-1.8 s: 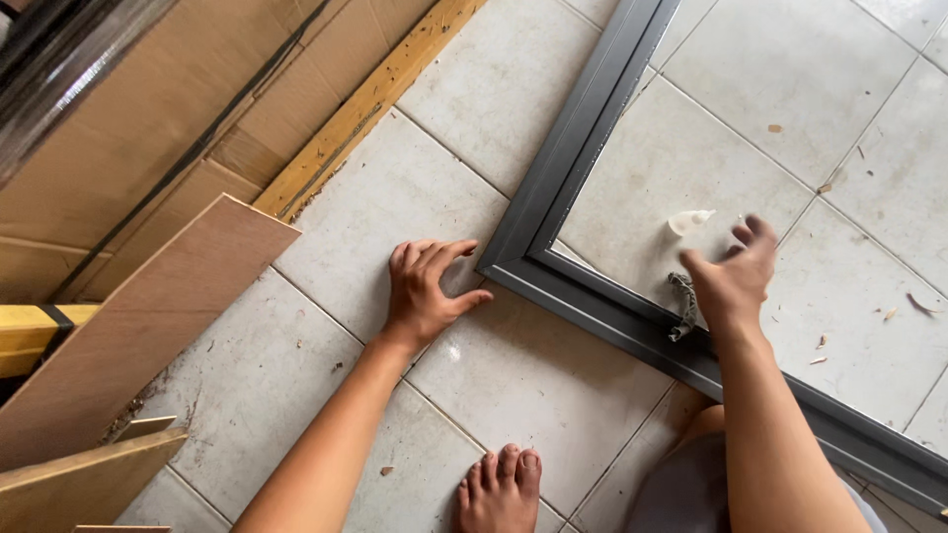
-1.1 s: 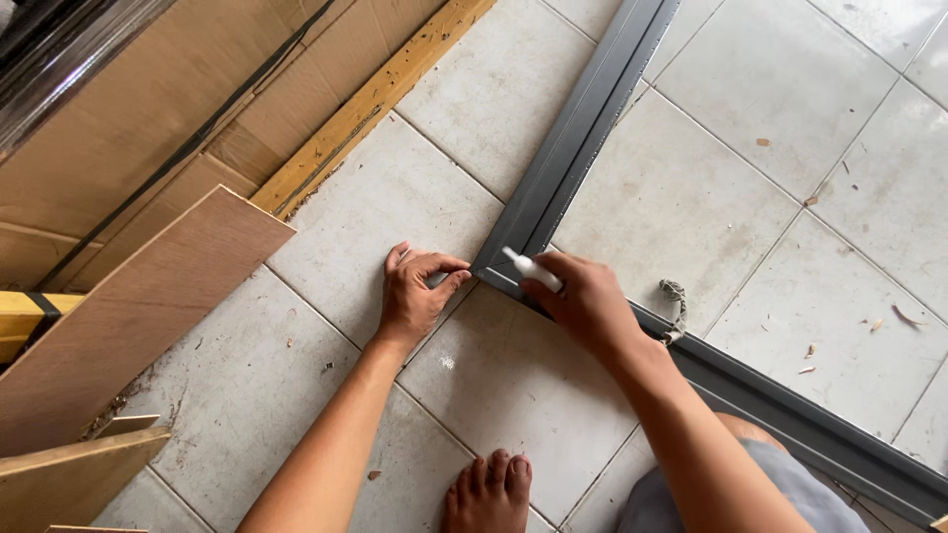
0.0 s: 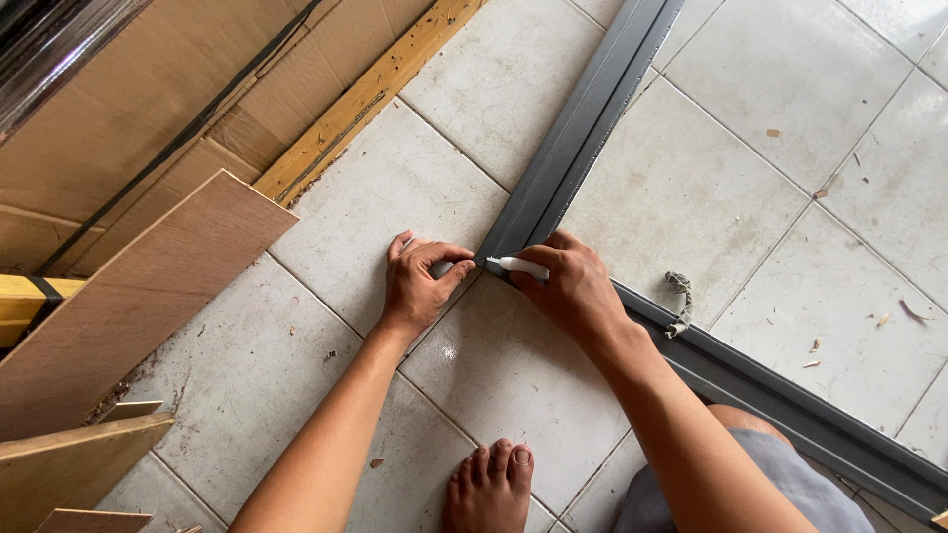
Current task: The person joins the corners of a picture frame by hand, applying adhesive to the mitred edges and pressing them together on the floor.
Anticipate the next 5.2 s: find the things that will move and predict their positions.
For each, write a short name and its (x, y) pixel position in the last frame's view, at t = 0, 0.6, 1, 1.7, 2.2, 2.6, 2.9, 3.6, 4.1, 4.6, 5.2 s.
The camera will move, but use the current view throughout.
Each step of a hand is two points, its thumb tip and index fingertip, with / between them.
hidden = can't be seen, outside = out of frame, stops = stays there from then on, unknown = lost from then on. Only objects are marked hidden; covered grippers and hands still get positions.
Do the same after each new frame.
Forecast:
small white glue bottle: (523, 268) (526, 266) (532, 265) (710, 232) stops
twisted gray rag: (686, 302) (686, 302) (686, 302) (680, 310) (476, 256) (482, 253) (541, 403) stops
left hand: (473, 260)/(472, 257) (472, 260)/(471, 257) (472, 260)/(471, 257) (472, 265)/(471, 258) (470, 265)/(471, 252) (476, 260)/(474, 254) (473, 230)/(474, 228) (522, 224)/(497, 218) (521, 221)/(496, 221) (519, 216)/(496, 220) (517, 213)/(497, 219)
right hand: (515, 277)/(515, 262) (521, 277)/(521, 263) (522, 275)/(523, 262) (679, 290)/(701, 284) (500, 271)/(489, 261) (496, 269)/(496, 267) (514, 314)/(535, 272) (523, 304)/(559, 246) stops

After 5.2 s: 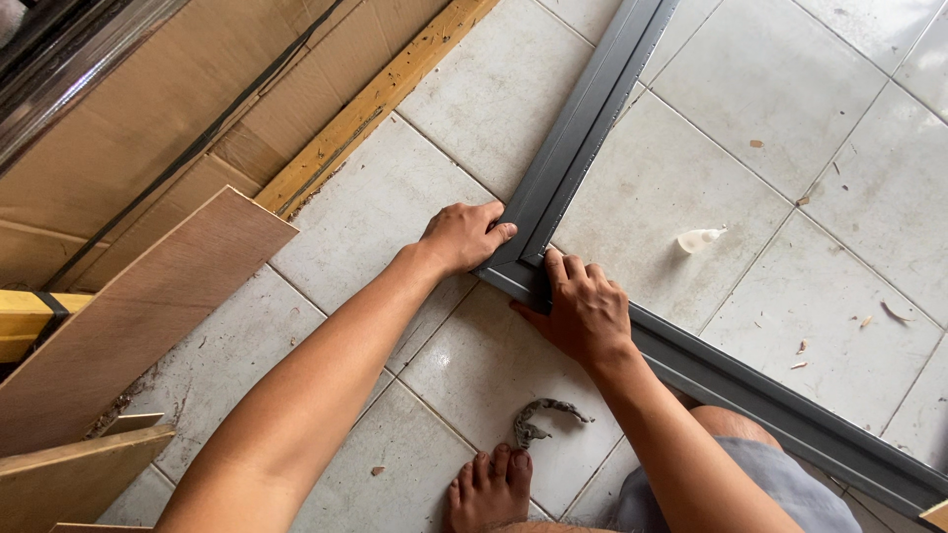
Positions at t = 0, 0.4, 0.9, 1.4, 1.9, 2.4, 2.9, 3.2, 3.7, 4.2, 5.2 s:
left hand: (512, 222)/(492, 229) (511, 224)/(491, 229) (512, 225)/(493, 230) (452, 197)/(458, 202) (420, 237)/(467, 257) (384, 228)/(377, 228) (524, 468)/(523, 474) (520, 454)/(512, 457) (526, 457)/(520, 462) (531, 191)/(497, 206) (560, 211)/(519, 186)
right hand: (521, 311)/(550, 257) (521, 311)/(550, 254) (521, 313)/(551, 255) (518, 318)/(562, 228) (514, 312)/(536, 218) (519, 310)/(536, 217) (575, 269)/(600, 238) (568, 277)/(586, 252) (522, 323)/(557, 246) (525, 318)/(557, 255) (521, 332)/(557, 257)

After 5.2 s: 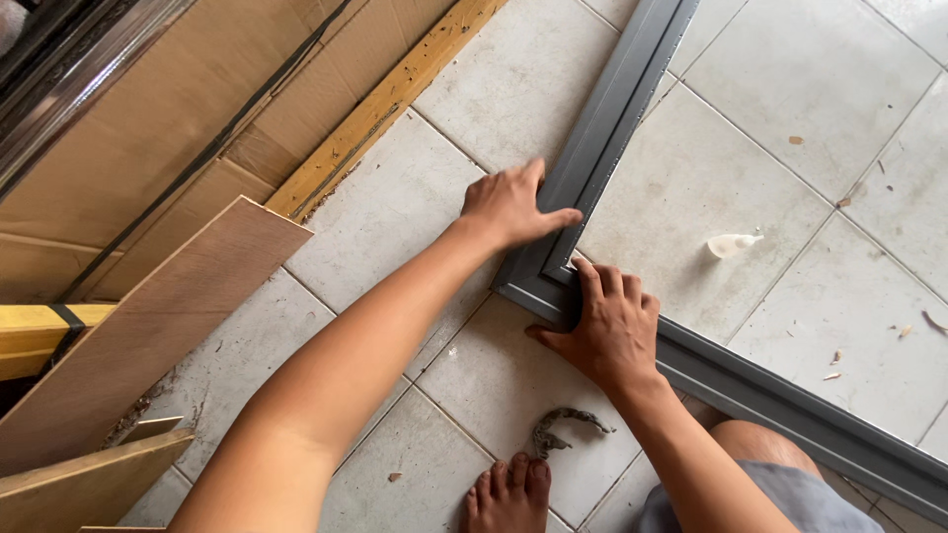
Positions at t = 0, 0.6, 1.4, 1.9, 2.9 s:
small white glue bottle: (729, 244) (729, 244) (729, 244) (729, 244) (555, 283)
left hand: (580, 212)/(537, 184) (602, 200)/(558, 156) stops
right hand: (538, 336)/(576, 259) (544, 328)/(578, 274) (533, 324)/(576, 260) (708, 252)/(773, 233) (553, 293)/(552, 275)

